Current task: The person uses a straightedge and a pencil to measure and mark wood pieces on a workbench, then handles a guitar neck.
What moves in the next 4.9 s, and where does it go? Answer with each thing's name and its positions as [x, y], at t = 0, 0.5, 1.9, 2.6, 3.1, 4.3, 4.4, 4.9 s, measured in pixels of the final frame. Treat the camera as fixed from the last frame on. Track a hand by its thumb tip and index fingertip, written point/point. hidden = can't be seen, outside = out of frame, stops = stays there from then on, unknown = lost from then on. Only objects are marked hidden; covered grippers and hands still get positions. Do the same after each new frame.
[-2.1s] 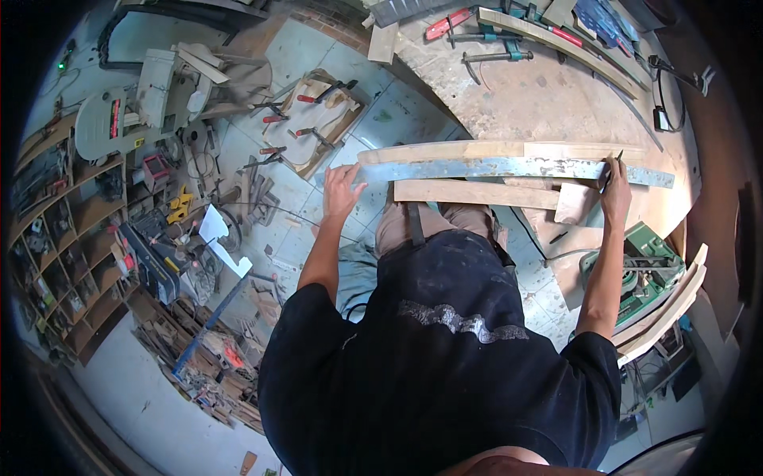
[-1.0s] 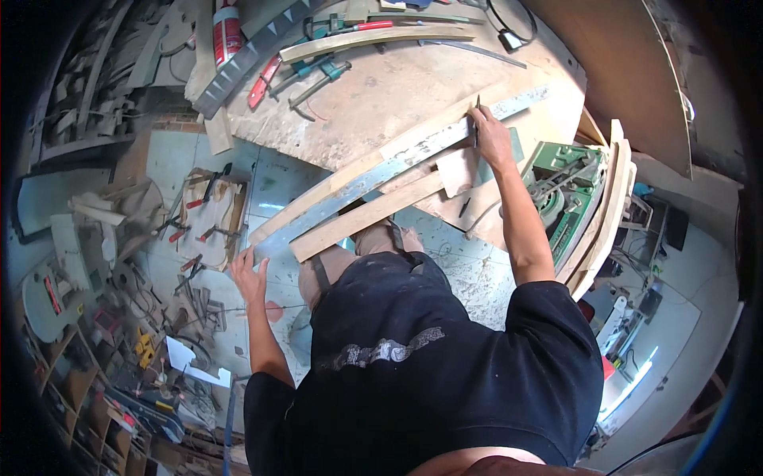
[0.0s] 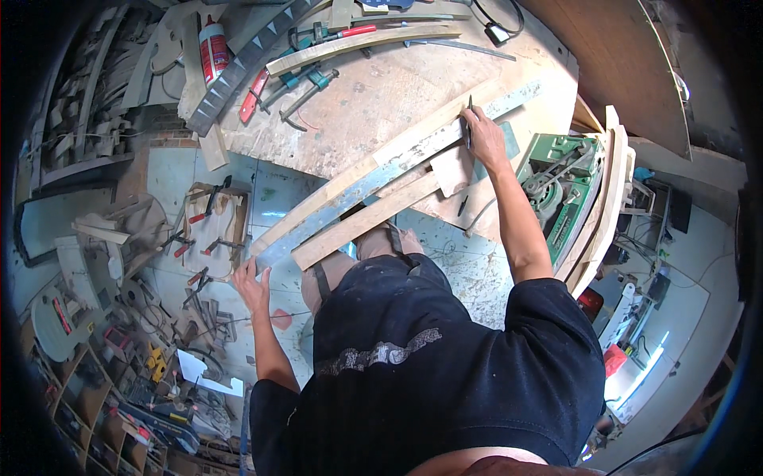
long metal straightedge: [392, 169] [393, 170] [392, 168] [391, 168] [392, 167] [372, 181] [371, 180] [364, 182]
dark pencil: [469, 115] [469, 117] [468, 115] [469, 114] [469, 115] [451, 120] [432, 126] [285, 232]
left hand: [268, 271]/[252, 257] [267, 271]/[251, 256] [267, 270]/[252, 256] [268, 271]/[252, 256] [268, 271]/[252, 255] [366, 226]/[344, 196] [367, 225]/[344, 195] [366, 212]/[349, 192]
right hand: [473, 131]/[466, 114] [474, 134]/[466, 116] [471, 132]/[465, 114] [472, 130]/[466, 115] [472, 130]/[466, 114] [438, 123]/[439, 101] [418, 125]/[418, 110] [284, 238]/[282, 232]

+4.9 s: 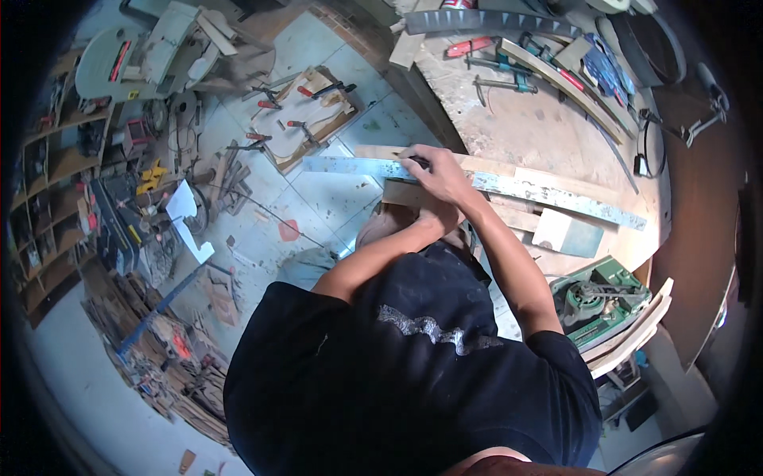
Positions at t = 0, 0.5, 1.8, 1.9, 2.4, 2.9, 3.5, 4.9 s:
long metal straightedge: [483, 181] [484, 181] [495, 179] [496, 181] [501, 185] [503, 184] [517, 189] [528, 194]
dark pencil: [411, 158] [372, 155] [521, 174] [531, 177] [561, 187] [566, 183] [629, 224] [614, 212]
left hand: [465, 203]/[466, 178] [476, 202]/[477, 175] [467, 208]/[468, 170] [466, 208]/[468, 171] [460, 208]/[462, 171] [457, 207]/[460, 170] [456, 206]/[457, 172] [440, 216]/[445, 178]
right hand: [408, 163]/[407, 157] [372, 160]/[368, 153] [523, 177]/[518, 174] [534, 180]/[529, 178] [564, 189]/[558, 190] [571, 187]/[565, 185] [603, 209]/[625, 216] [601, 204]/[612, 206]

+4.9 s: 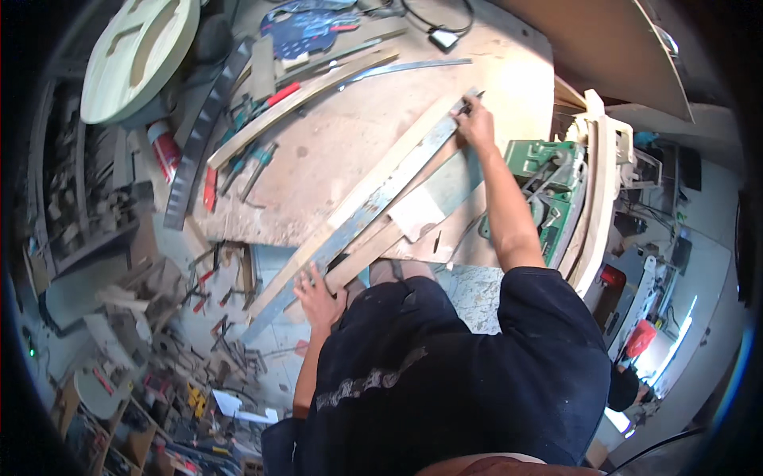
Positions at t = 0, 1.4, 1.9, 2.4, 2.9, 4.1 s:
long metal straightedge: [378, 199] [365, 214] [362, 217] [360, 215] [355, 220] [352, 226]
dark pencil: [472, 101] [470, 101] [468, 102] [468, 102] [469, 100] [390, 157]
left hand: [342, 287]/[313, 264] [334, 292]/[310, 269] [334, 297]/[309, 270] [354, 278]/[342, 251] [432, 188]/[411, 158] [430, 191]/[411, 167]
right hand: [453, 112]/[465, 98] [452, 111]/[461, 101] [452, 111]/[462, 100] [450, 110]/[461, 100] [451, 111]/[461, 100] [402, 149]/[397, 151]

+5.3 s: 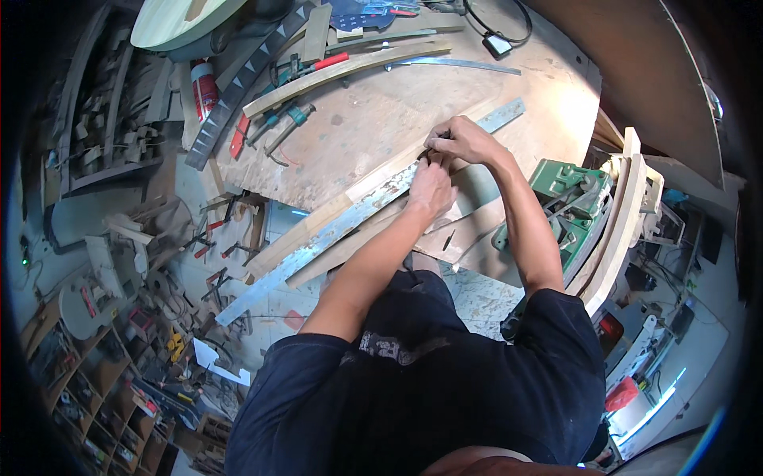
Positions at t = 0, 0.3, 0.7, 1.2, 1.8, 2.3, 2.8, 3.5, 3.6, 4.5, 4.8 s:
long metal straightedge: [377, 200] [378, 197] [378, 197] [382, 193] [381, 197] [380, 196] [374, 200] [360, 212] [363, 211] [399, 188] [393, 176]
dark pencil: [428, 149] [434, 143] [436, 142] [447, 132] [481, 114] [509, 98] [478, 113] [365, 187] [363, 178] [475, 96] [542, 120]
left hand: [457, 191]/[442, 165] [454, 187]/[438, 167] [451, 183]/[437, 172] [448, 181]/[437, 166] [446, 182]/[437, 161] [444, 181]/[436, 159] [454, 184]/[438, 165] [453, 189]/[443, 169] [450, 189]/[442, 170] [320, 245]/[313, 223] [303, 221]/[298, 201]
right hand: [432, 143]/[433, 145] [438, 136]/[441, 137] [439, 135]/[440, 136] [448, 128]/[448, 128] [484, 106]/[482, 108] [510, 91]/[510, 92] [478, 115]/[481, 118] [378, 174]/[381, 172] [381, 161]/[382, 162] [466, 121]/[469, 102] [515, 129]/[528, 118]

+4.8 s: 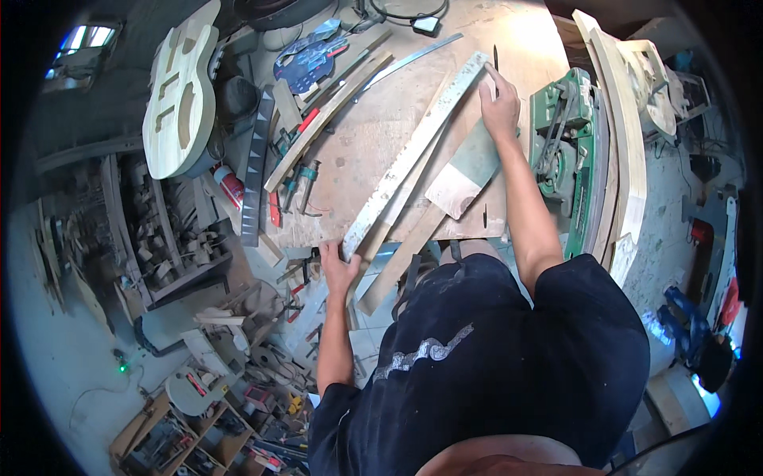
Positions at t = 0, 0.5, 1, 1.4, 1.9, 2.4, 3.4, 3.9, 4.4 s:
long metal straightedge: [389, 184] [361, 151] [346, 181] stops
dark pencil: [496, 62] [503, 124] [497, 189] [495, 232] hidden hidden [391, 168] stops
long wooden guitar neck blank: [395, 207] [395, 207] [393, 188] [403, 182] [395, 192] [381, 208] [386, 219] stops
small white headstock template: [622, 256] [622, 256] [622, 256] [622, 256] [624, 237] [631, 219] [398, 192] stops
left hand: [354, 254]/[342, 240] [343, 197]/[331, 182] [361, 265]/[343, 257] [368, 272]/[352, 261] [368, 282]/[348, 271] [351, 290]/[334, 276] [351, 298]/[338, 283] stops
right hand: [480, 86]/[484, 69] [488, 146]/[496, 126] [484, 212]/[492, 190] [481, 251]/[486, 234] [607, 258]/[625, 258] [613, 244]/[635, 239] [418, 189]/[398, 176] [415, 191]/[398, 178] [412, 190]/[397, 179]

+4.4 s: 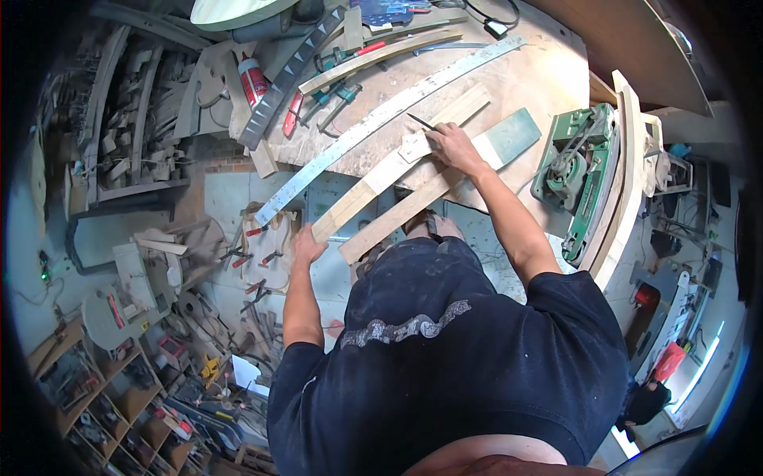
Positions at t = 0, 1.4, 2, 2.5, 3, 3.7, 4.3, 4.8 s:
dark pencil: [423, 123] [424, 115] [439, 115] [439, 116] [439, 117] [438, 116] [438, 116] [475, 103]
right hand: [437, 149]/[428, 134] [435, 139]/[430, 128] [449, 135]/[442, 126] unknown

